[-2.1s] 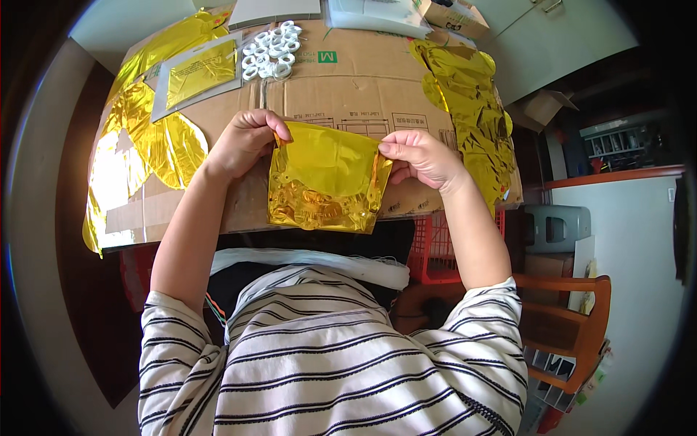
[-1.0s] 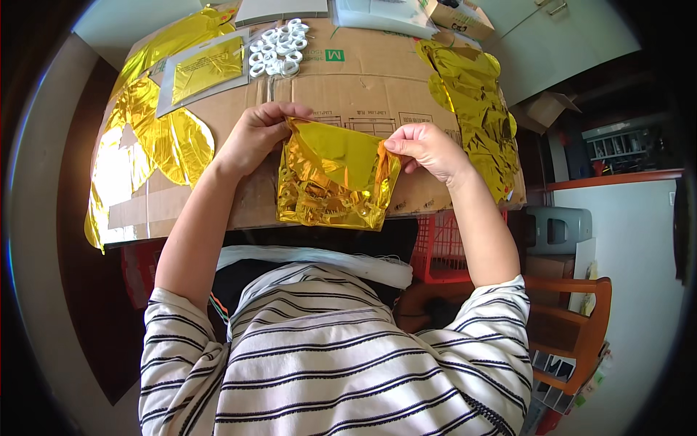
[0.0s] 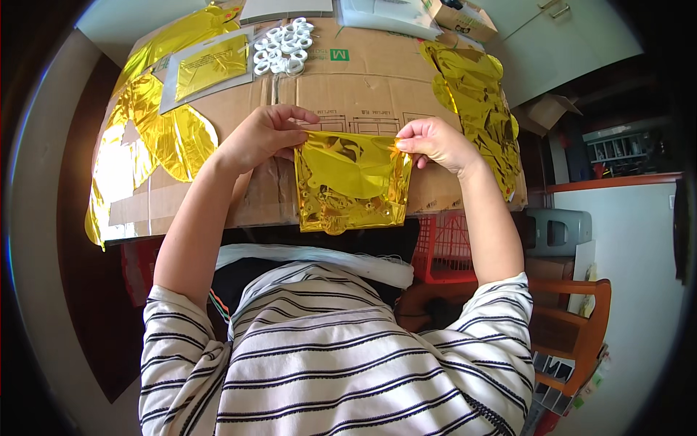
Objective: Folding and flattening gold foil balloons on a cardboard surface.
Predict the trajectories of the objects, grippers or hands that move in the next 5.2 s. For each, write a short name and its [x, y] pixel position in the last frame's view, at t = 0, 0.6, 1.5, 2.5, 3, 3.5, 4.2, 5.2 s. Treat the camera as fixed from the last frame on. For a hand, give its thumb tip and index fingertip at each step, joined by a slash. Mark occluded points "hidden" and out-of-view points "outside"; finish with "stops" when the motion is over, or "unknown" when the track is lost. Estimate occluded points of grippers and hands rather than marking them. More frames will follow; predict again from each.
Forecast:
gold foil balloon: [353, 182] [353, 181] [350, 179] [359, 176] [361, 179] [356, 184] [360, 192] [370, 183]
left hand: [306, 135]/[317, 122] [305, 135]/[315, 120] [302, 134]/[315, 115] [319, 135]/[327, 104] unknown
right hand: [397, 142]/[395, 144] [390, 135]/[386, 132] [384, 148]/[386, 144] [395, 141]/[394, 138] [378, 149]/[385, 110] [369, 187]/[374, 138] [365, 222]/[359, 199] [394, 202]/[387, 177]

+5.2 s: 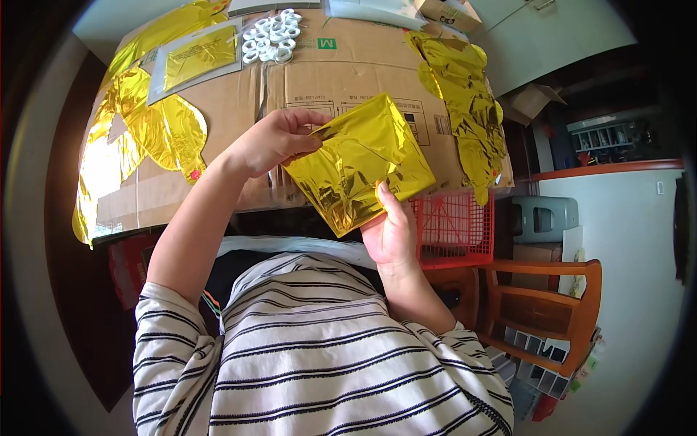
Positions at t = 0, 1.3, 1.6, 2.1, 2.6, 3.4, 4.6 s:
gold foil balloon: [359, 163] [361, 149] [355, 150] [351, 137] [350, 136] [343, 107] [364, 132]
left hand: [318, 143]/[334, 128] [308, 153]/[326, 123] [301, 147]/[320, 123] [280, 134]/[311, 115] [310, 138]/[323, 111] [310, 111]/[323, 99] [314, 99]/[330, 70]
right hand: [384, 181]/[376, 158] [382, 173]/[378, 154] [381, 175]/[366, 171] [395, 157]/[387, 162] [392, 161]/[382, 169] [384, 142]/[386, 124] [382, 157]/[378, 141]

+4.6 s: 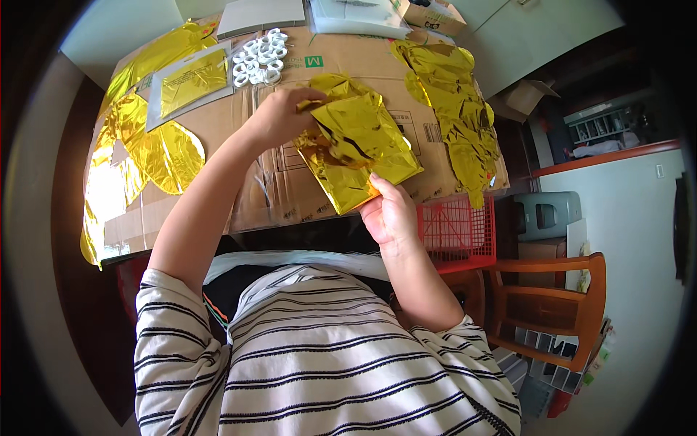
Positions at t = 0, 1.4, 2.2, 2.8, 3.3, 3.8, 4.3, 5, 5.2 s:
gold foil balloon: [356, 147] [341, 138] [349, 122] [359, 131] stops
left hand: [306, 118]/[319, 88] [292, 149]/[292, 132] [299, 165]/[298, 131] [309, 127]/[316, 114] [317, 153]/[327, 131] [316, 155]/[328, 132] [317, 159]/[330, 138] stops
right hand: [374, 170]/[370, 155] [395, 146]/[394, 145] [378, 129]/[380, 130] [390, 190]/[381, 179] [385, 162]/[393, 130] [371, 177]/[380, 139] [382, 151]/[386, 126] [387, 122]/[395, 98] [385, 122]/[394, 96]

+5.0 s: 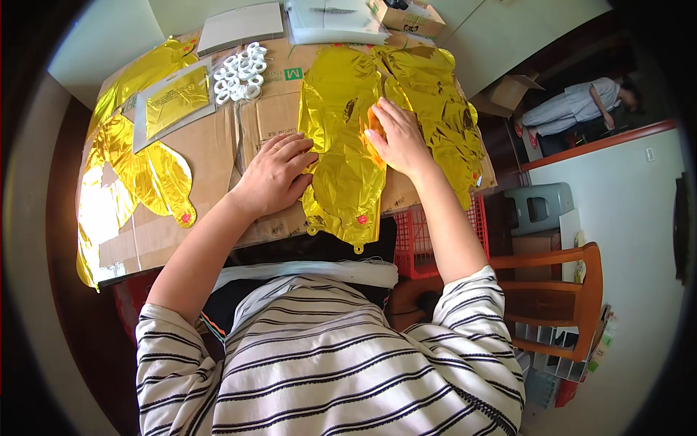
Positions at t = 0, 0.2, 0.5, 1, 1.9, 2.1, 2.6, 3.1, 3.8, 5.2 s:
left hand: [304, 176]/[314, 154] [303, 177]/[315, 154] [303, 169]/[313, 147] [307, 132]/[304, 96] [311, 136]/[309, 97] [311, 136]/[309, 97] [305, 127]/[307, 97] [306, 126]/[307, 97] [307, 108]/[310, 82] [319, 141]/[331, 113]
right hand: [369, 130]/[376, 106] [367, 130]/[375, 103] [368, 128]/[373, 103] [349, 129]/[348, 108] [320, 152]/[317, 140] [308, 173]/[301, 157] [305, 179]/[302, 162] [306, 179]/[302, 161] [307, 182]/[301, 164] [372, 138]/[369, 122]

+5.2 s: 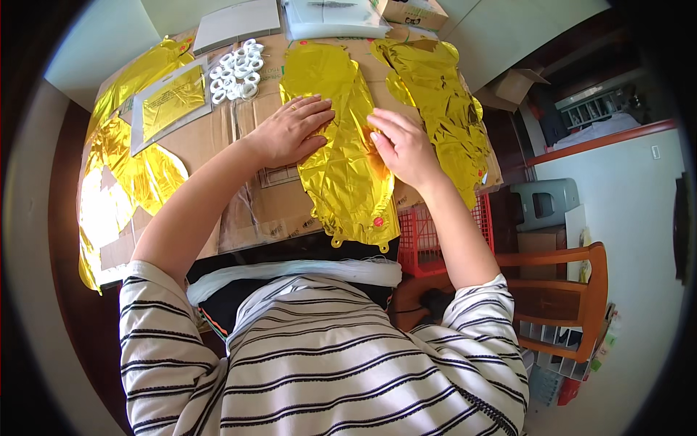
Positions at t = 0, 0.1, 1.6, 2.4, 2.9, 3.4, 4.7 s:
left hand: [318, 139]/[331, 110] [318, 139]/[331, 111] [355, 94]/[358, 74] [355, 94]/[357, 74] [356, 94]/[357, 73] [356, 94]/[357, 73] [309, 148]/[323, 120]
right hand: [373, 136]/[370, 119] [375, 134]/[373, 115] [368, 146]/[367, 123] [371, 160]/[368, 135] [380, 192]/[377, 165] [385, 196]/[382, 174] [364, 183]/[360, 162]

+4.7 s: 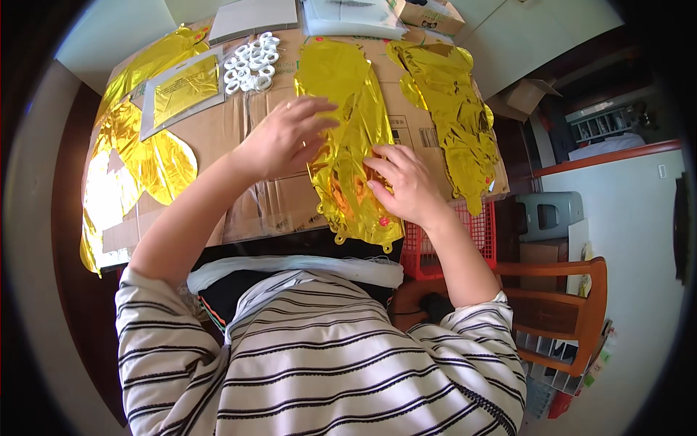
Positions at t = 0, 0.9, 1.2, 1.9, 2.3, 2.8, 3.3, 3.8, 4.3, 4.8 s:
gold foil balloon: [348, 142] [347, 152] [344, 156] [340, 180] [341, 188] [341, 187] [341, 188] [340, 180] [343, 149] [345, 147]
left hand: [321, 144]/[337, 116] [320, 224]/[342, 186] [316, 215]/[341, 188] [312, 239]/[330, 221] [299, 235]/[317, 219] [306, 239]/[324, 221] [305, 237]/[321, 219] [309, 227]/[317, 214] [312, 194]/[298, 191] [309, 189]/[300, 178]
right hand: [373, 182]/[371, 161] [399, 175]/[390, 161] [403, 183]/[388, 169] [390, 221]/[384, 198] [387, 216]/[379, 205] [388, 215]/[379, 206] [388, 216]/[387, 206] [390, 211]/[389, 205] [385, 199]/[395, 203] [379, 197]/[391, 209]

